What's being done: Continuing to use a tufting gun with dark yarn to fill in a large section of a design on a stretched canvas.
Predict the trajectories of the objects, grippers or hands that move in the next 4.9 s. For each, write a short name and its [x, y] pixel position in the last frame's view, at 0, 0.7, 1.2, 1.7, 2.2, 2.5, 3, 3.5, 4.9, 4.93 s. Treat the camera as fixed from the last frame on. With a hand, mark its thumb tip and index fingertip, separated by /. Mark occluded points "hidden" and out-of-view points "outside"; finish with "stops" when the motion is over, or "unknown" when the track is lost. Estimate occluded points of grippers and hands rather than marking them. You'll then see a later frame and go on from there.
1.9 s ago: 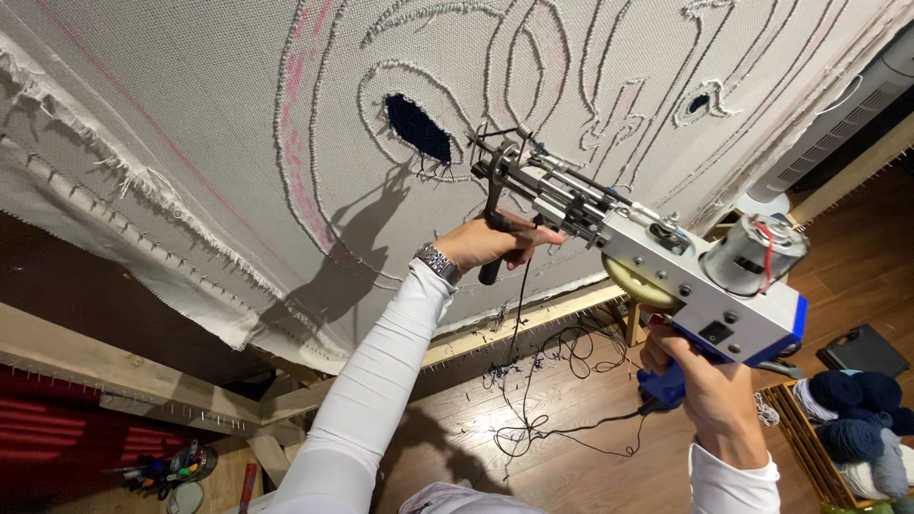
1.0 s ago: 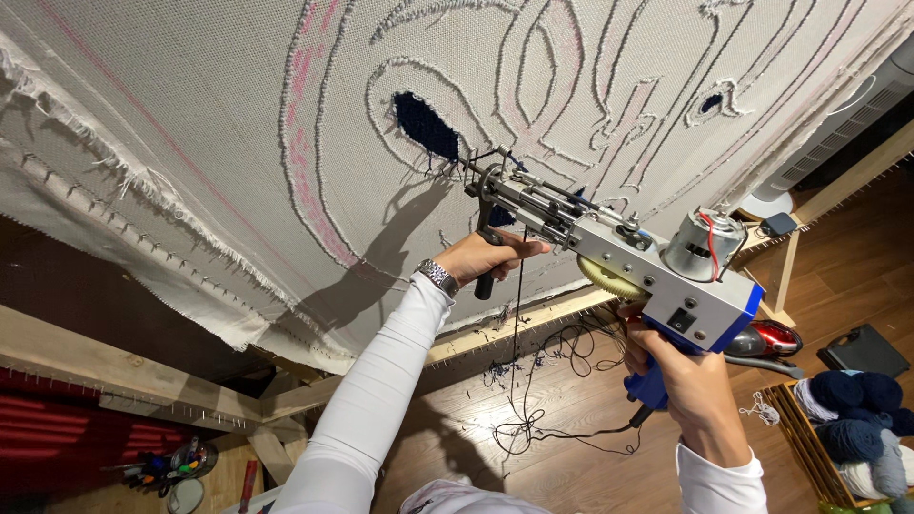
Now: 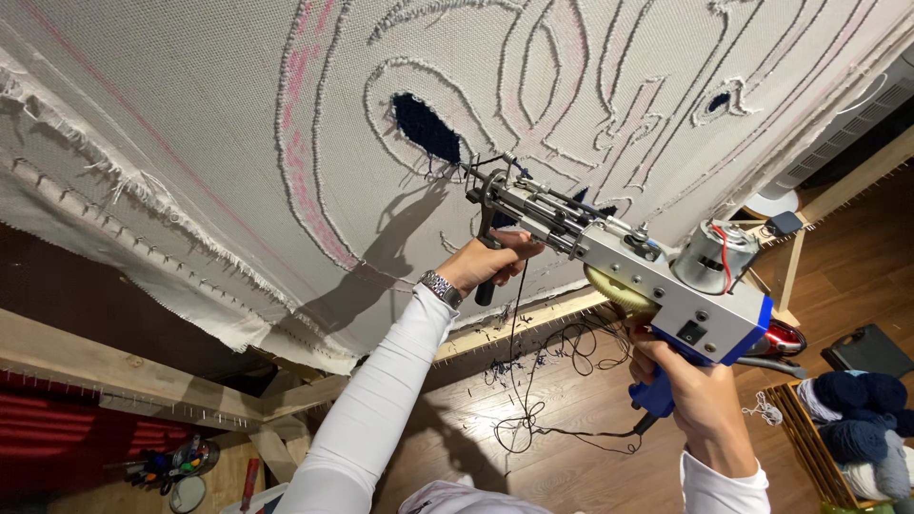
silver and blue tufting gun: [633, 268] [626, 262] [599, 234] [593, 228] [608, 228] [637, 256] [658, 271] [688, 290] [628, 268] [627, 267]
left hand: [531, 258]/[533, 253] [533, 254]/[526, 256] [515, 227]/[518, 223] [515, 216]/[512, 219] [515, 215]/[514, 203] [536, 247]/[545, 240] [559, 247]/[556, 250] [578, 260]/[582, 261] [536, 252]/[533, 252] [536, 252]/[533, 252]
right hand: [641, 347]/[643, 351] [635, 341]/[629, 331] [601, 311]/[603, 320] [601, 304]/[601, 314] [609, 304]/[619, 328] [640, 327]/[650, 351] [665, 355]/[666, 346] [684, 368]/[678, 355] [638, 350]/[644, 352] [637, 350]/[643, 351]

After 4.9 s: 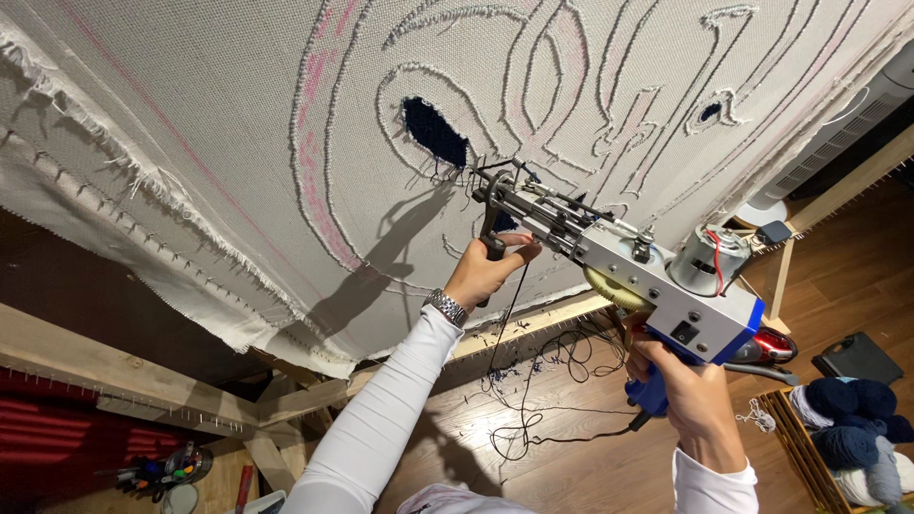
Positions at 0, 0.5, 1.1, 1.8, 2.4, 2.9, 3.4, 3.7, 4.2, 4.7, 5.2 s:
silver and blue tufting gun: [628, 267] [616, 256] [595, 229] [611, 234] [657, 270] [692, 277] [653, 278] [638, 270] [628, 260] [602, 239] [599, 238]
left hand: [539, 252]/[536, 253] [529, 241]/[526, 242] [524, 222]/[506, 204] [527, 220]/[509, 199] [552, 233]/[553, 226] [575, 237]/[570, 236] [554, 268]/[549, 268] [553, 272]/[551, 262] [550, 268]/[547, 258] [533, 242]/[518, 225] [532, 232]/[508, 211]
right hand: [638, 347]/[644, 349] [624, 331]/[627, 333] [599, 312]/[595, 302] [611, 315]/[614, 328] [659, 349]/[653, 334] [680, 357]/[670, 347] [660, 357]/[652, 343] [647, 351]/[649, 347] [637, 342]/[642, 338] [604, 316]/[609, 328] [604, 312]/[608, 328]

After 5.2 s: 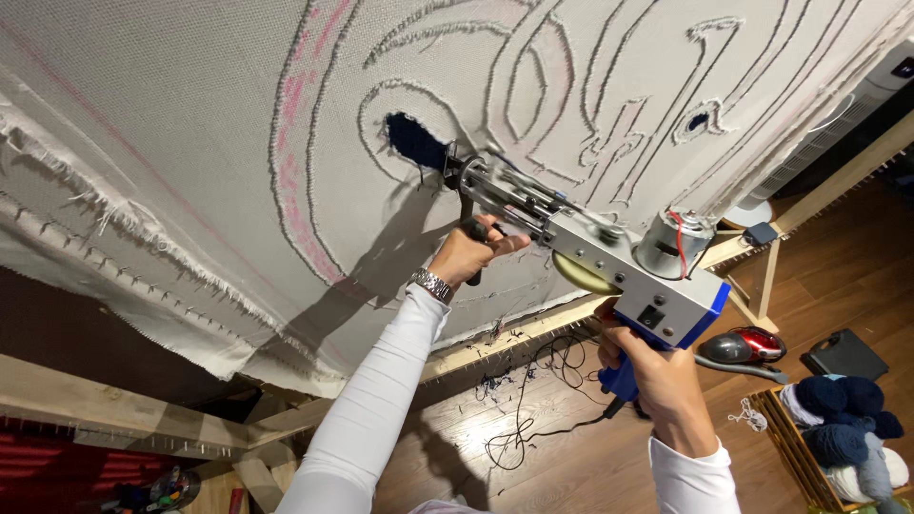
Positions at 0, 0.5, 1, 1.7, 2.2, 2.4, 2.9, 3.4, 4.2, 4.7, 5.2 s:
silver and blue tufting gun: [596, 256] [613, 267] [665, 295] [659, 296] [632, 285] [630, 282] [611, 266] [588, 255] [624, 276] [684, 302] [638, 293]
left hand: [526, 248]/[501, 226] [531, 249]/[525, 232] [567, 263]/[562, 275] [550, 300]/[543, 297] [538, 304]/[535, 300] [539, 303]/[534, 299] [533, 281]/[531, 270] [528, 250]/[518, 232] [544, 260]/[521, 257] [582, 268]/[536, 283] [558, 287]/[524, 287]
right hand: [603, 335]/[609, 353] [620, 346]/[628, 371] [668, 372]/[668, 365] [668, 380]/[653, 359] [642, 368]/[642, 364] [640, 364]/[638, 358] [620, 349]/[620, 346] [597, 336]/[594, 336] [637, 351]/[636, 342] [685, 385]/[686, 361] [647, 378]/[648, 373]

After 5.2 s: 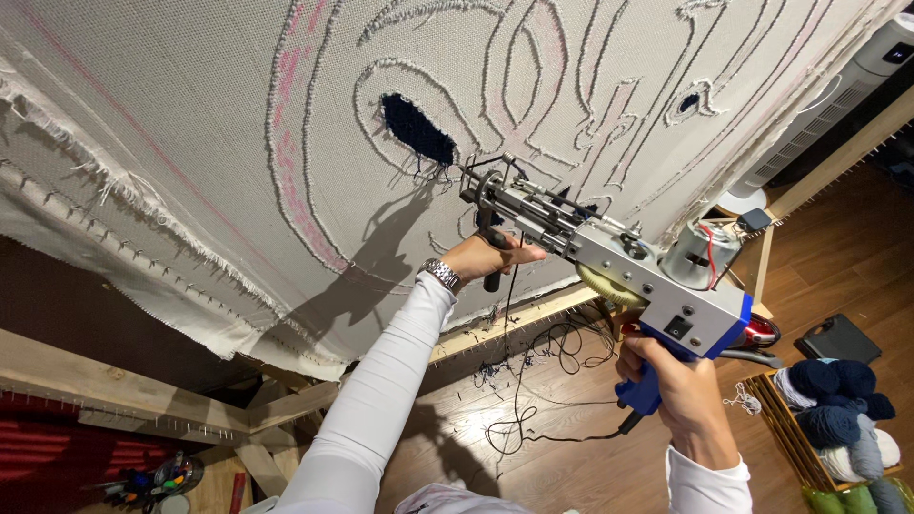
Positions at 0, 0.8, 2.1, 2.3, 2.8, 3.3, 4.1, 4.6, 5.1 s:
silver and blue tufting gun: [621, 264] [583, 237] [624, 257] [650, 261] [636, 270] [608, 260] [615, 256] [598, 244] [571, 228]
left hand: [545, 261]/[512, 262] [519, 230]/[518, 223] [536, 240]/[532, 253] [552, 239]/[549, 247] [546, 263]/[538, 257] [534, 257]/[522, 258] [539, 250]/[507, 254] [523, 241]/[502, 238] [507, 218]/[497, 221]
right hand: [630, 345]/[631, 340] [590, 313]/[597, 330] [629, 332]/[622, 322] [650, 344]/[644, 327] [641, 352]/[637, 341] [617, 338]/[621, 336] [623, 334]/[622, 323] [606, 319]/[614, 323] [573, 299]/[575, 299]

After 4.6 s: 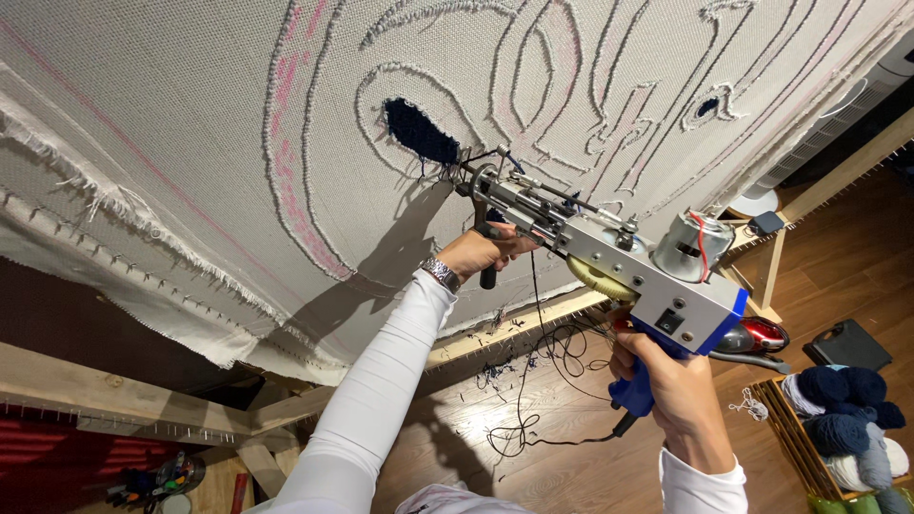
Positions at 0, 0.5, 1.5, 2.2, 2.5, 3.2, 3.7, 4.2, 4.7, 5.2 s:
silver and blue tufting gun: [613, 260] [584, 242] [641, 272] [690, 297] [695, 300] [637, 278] [626, 267] [589, 251] [598, 244] [650, 284]
left hand: [533, 253]/[511, 249] [516, 228]/[506, 230] [549, 249]/[541, 266] [580, 249]/[584, 254] [587, 254]/[589, 264] [551, 266]/[555, 269] [545, 255]/[542, 260] [529, 236]/[506, 236] [526, 227]/[512, 227] [557, 255]/[558, 253]
right hand: [622, 341]/[630, 345] [587, 320]/[590, 320] [650, 359]/[650, 350] [680, 381]/[664, 362] [687, 383]/[668, 364] [644, 361]/[642, 349] [633, 347]/[638, 343] [607, 328]/[611, 331] [601, 325]/[603, 333] [656, 364]/[654, 348]

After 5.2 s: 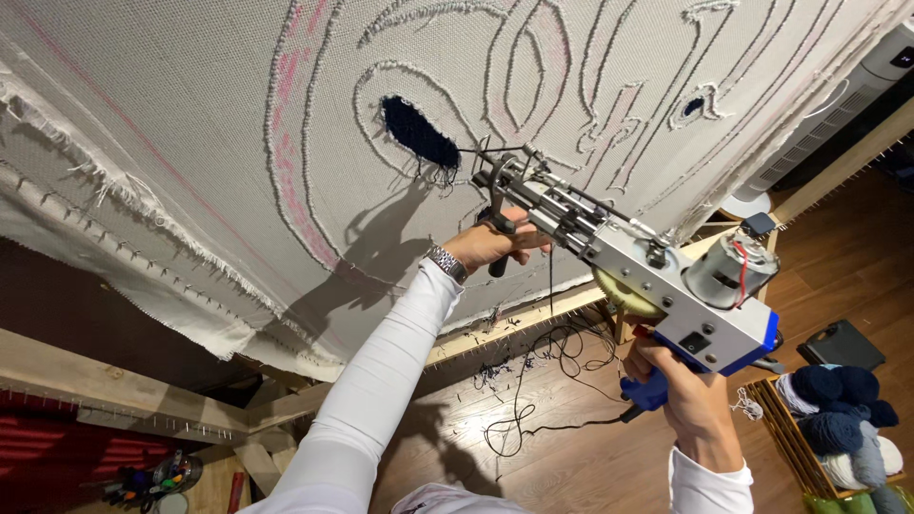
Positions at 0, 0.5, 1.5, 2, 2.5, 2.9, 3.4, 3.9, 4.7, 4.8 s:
silver and blue tufting gun: [637, 273] [693, 293] [617, 270] [614, 265] [602, 258] [586, 247] [570, 237] [583, 234] [647, 280] [646, 282]
left hand: [547, 246]/[549, 246] [580, 242]/[576, 261] [536, 260]/[538, 265] [535, 258]/[543, 259] [531, 255]/[529, 255] [521, 239]/[516, 244] [509, 222]/[510, 219] [513, 219]/[513, 211] [559, 255]/[542, 266] [559, 258]/[541, 270]
right hand: [643, 350]/[641, 334] [678, 369]/[665, 357] [623, 350]/[619, 341] [619, 345]/[616, 334] [608, 337]/[605, 324] [593, 327]/[600, 330] [571, 315]/[568, 310] [582, 314]/[579, 315] [647, 368]/[645, 348] [647, 367]/[645, 357]

